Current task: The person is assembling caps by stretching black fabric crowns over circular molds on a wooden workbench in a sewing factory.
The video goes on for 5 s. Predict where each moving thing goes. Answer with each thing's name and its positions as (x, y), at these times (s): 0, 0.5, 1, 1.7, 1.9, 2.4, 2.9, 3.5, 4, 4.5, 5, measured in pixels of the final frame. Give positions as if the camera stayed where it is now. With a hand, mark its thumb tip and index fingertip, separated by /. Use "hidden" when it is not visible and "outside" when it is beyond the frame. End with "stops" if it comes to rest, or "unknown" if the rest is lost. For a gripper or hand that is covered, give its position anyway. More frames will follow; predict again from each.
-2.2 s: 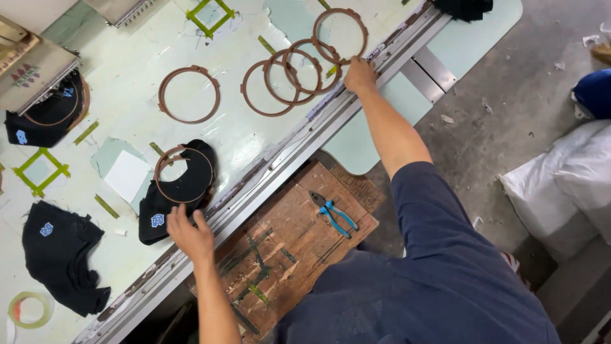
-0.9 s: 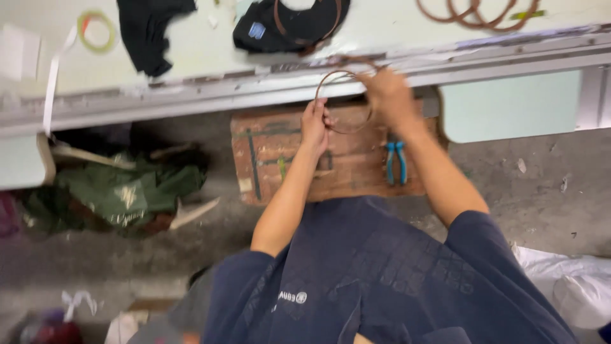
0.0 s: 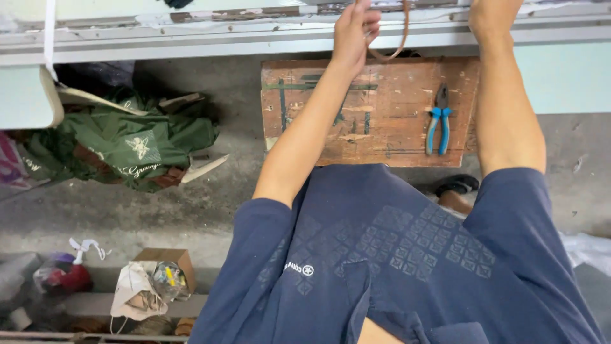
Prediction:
brown outer hoop ring: (386, 24) (430, 62) (346, 107) (318, 122) (318, 120) (315, 123) (318, 115) stops
black cap fabric with blue logo: hidden hidden hidden hidden hidden hidden outside (259, 99) (352, 147) (320, 148) (313, 150)
left hand: (368, 10)/(371, 9) (426, 72)/(432, 59) (312, 109)/(312, 94) (287, 121)/(291, 116) (289, 123)/(292, 109) (283, 121)/(289, 105) outside (227, 76)/(241, 74) (311, 120)/(324, 122) (297, 129)/(286, 134) (294, 128)/(291, 122)
right hand: outside (431, 85)/(427, 82) (373, 104)/(366, 89) (345, 112)/(349, 96) (343, 113)/(346, 98) (343, 127)/(336, 97) (343, 123)/(353, 106) (287, 85)/(288, 82) (387, 101)/(384, 99) (345, 124)/(356, 113) (345, 126)/(351, 113)

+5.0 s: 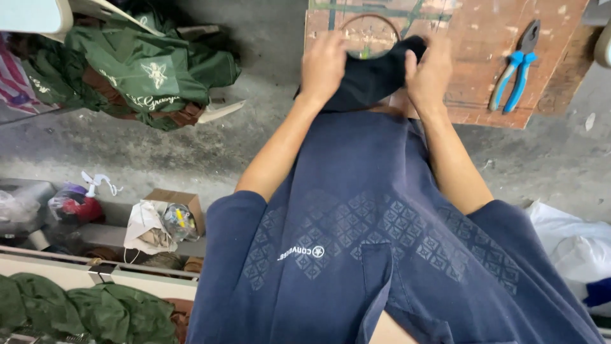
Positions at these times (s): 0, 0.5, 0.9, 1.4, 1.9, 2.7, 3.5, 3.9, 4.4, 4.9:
black cap fabric with blue logo: (365, 81) (366, 75) (365, 75) (366, 74) (367, 73) (368, 71) (363, 70) (353, 70) (362, 73) (356, 73)
left hand: (342, 53)/(340, 45) (358, 50)/(362, 47) (363, 48)/(364, 43) (363, 48)/(363, 42) (362, 48)/(362, 43) (360, 76)/(367, 46) (362, 84)/(365, 46) (358, 81)/(359, 41) (363, 82)/(362, 44) (341, 45)/(343, 40)
right hand: (406, 56)/(418, 37) (378, 52)/(382, 53) (378, 52)/(383, 52) (377, 52)/(383, 52) (377, 51)/(382, 52) (366, 82)/(387, 50) (398, 38)/(404, 35) (394, 32)/(394, 23) outside outside

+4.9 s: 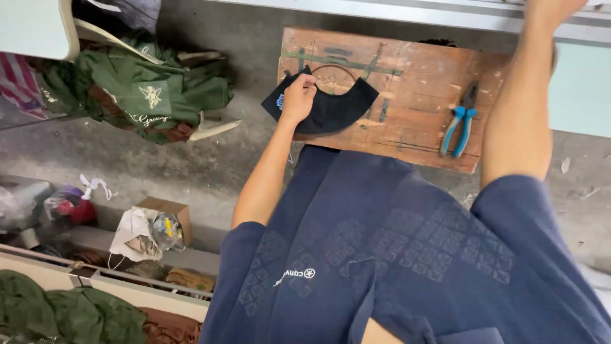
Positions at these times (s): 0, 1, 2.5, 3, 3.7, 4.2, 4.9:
thin brown inner hoop ring: outside (331, 96) (410, 124) stops
left hand: (313, 86)/(315, 81) (322, 125)/(323, 120) (313, 100)/(327, 88) (323, 90)/(331, 87) (327, 91)/(333, 82) (329, 121)/(332, 91) (320, 116)/(317, 124)
right hand: outside (346, 121)/(349, 129) (444, 122)/(451, 117) (339, 92)/(343, 93) (340, 95)/(345, 94) (334, 123)/(344, 94) (334, 115)/(342, 93)

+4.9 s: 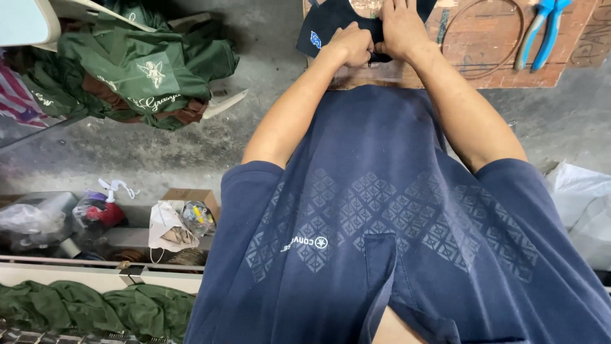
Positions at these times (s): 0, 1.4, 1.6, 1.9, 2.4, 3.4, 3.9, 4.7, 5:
thin brown inner hoop ring: (482, 37) (482, 37) (482, 37) (475, 44) (388, 13) (371, 21) stops
black cap fabric with blue logo: (369, 34) (378, 40) (376, 40) (372, 41) (368, 41) (364, 52) stops
left hand: (360, 51)/(359, 61) (366, 34)/(356, 3) (365, 33)/(355, 1) (355, 9)/(352, 17) outside (365, 15)/outside (364, 22)/outside (369, 14)/outside (368, 10)/outside
right hand: (375, 47)/(384, 14) outside unknown

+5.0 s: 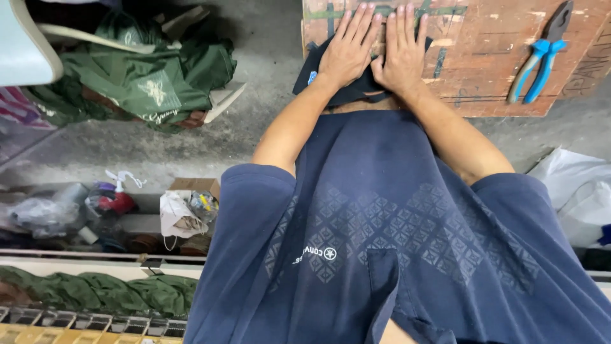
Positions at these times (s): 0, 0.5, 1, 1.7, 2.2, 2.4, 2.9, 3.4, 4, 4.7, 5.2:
brown outer hoop ring: (376, 55) (371, 65) (367, 72) (385, 81) (378, 68) (382, 68) (375, 60) (379, 61) (382, 67) (378, 53) (379, 65)
thin brown inner hoop ring: (376, 55) (368, 60) (361, 64) (374, 70) (376, 58) (380, 57) (374, 52) (381, 54) (383, 61) (378, 47) (379, 59)
black cap fabric with blue logo: (365, 82) (352, 96) (340, 82) (357, 89) (368, 79) (372, 75) (347, 67) (362, 72) (364, 86) (375, 64) (375, 77)
left hand: (371, 40)/(381, 13) (379, 47)/(385, 27) (346, 29)/(338, 4) (361, 57)/(358, 24) (350, 72)/(343, 23) (355, 52)/(355, 27) (413, 72)/(397, 5) (395, 50)/(393, 6) (355, 32)/(365, 23) (363, 88)/(364, 92) (360, 67)/(363, 70)
right hand: (379, 50)/(390, 11) (379, 55)/(379, 26) (377, 18)/(382, 16) (407, 55)/(432, 27) (401, 74)/(432, 41) (404, 56)/(432, 21) (415, 28)/(414, 30) (402, 27)/(415, 10) (342, 67)/(367, 2) (386, 87)/(392, 92) (410, 60)/(409, 53)

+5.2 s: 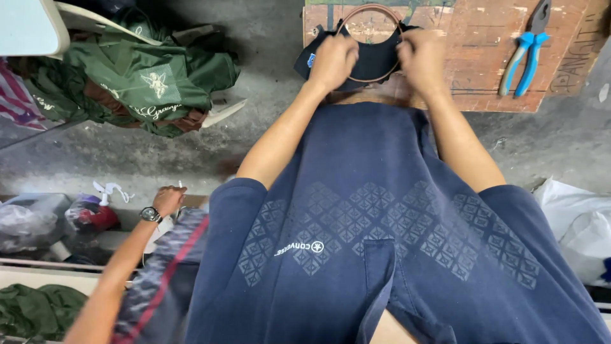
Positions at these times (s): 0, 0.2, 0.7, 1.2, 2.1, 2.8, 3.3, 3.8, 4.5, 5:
brown outer hoop ring: (370, 43) (371, 41) (372, 39) (369, 40) (376, 43) outside outside outside hidden hidden
thin brown inner hoop ring: (370, 43) (371, 41) (372, 39) (369, 40) (376, 43) outside outside outside hidden hidden
black cap fabric with blue logo: (367, 62) (367, 60) (371, 58) (368, 53) (366, 58) outside outside outside hidden hidden
brown outer hoop ring: outside outside outside outside outside outside outside outside (389, 15) (378, 30)
left hand: (352, 52)/(355, 56) (354, 33)/(360, 28) (351, 40)/(360, 33) (354, 69)/(358, 71) (347, 21)/(338, 16) outside outside outside (346, 19)/(345, 6) (337, 36)/(341, 7)
right hand: (400, 46)/(398, 40) (411, 29)/(411, 24) (395, 24)/(400, 5) (377, 74)/(378, 69) (406, 24)/(419, 13) outside outside outside outside (412, 35)/(417, 26)

